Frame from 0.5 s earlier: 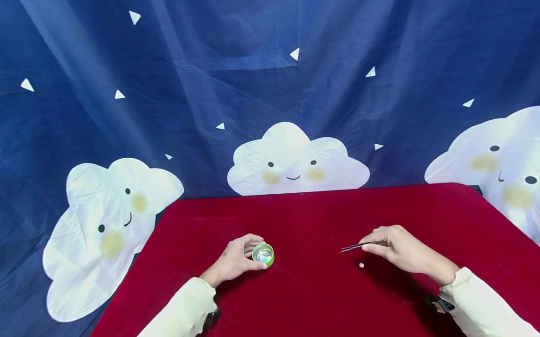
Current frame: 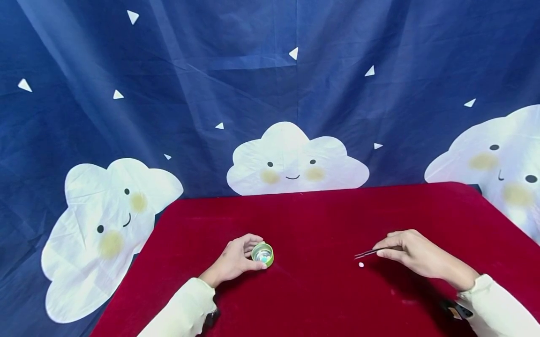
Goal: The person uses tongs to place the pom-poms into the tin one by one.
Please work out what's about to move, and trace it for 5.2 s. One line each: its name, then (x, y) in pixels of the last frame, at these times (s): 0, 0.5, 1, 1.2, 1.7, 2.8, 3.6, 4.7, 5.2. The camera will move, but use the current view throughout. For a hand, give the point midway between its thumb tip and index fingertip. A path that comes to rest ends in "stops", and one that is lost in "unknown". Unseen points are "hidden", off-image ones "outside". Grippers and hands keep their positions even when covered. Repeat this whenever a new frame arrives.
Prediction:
metal tweezers: (370, 253) (378, 258) (378, 257) (377, 257) (376, 254) (348, 240) (316, 237) (282, 241) (282, 244)
small white pom-pom: (361, 265) (361, 265) (361, 264) (360, 263) (360, 262) (333, 247) (303, 245) (270, 249) hidden
right hand: (376, 256) (387, 261) (386, 260) (385, 260) (383, 257) (355, 243) (323, 239) (288, 241) (285, 245)

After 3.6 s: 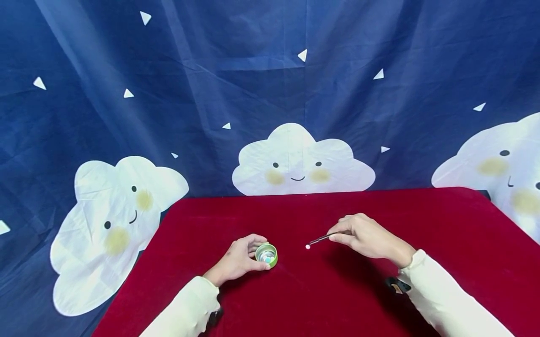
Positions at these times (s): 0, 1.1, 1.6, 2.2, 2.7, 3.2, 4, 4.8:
metal tweezers: (321, 239) (287, 241) (286, 245) (290, 245) (299, 242) (312, 234) (338, 229) (344, 245)
small white pom-pom: (308, 246) (275, 250) hidden hidden hidden hidden hidden hidden
right hand: (328, 241) (292, 242) (290, 246) (295, 247) (303, 244) (317, 239) (349, 236) (357, 251)

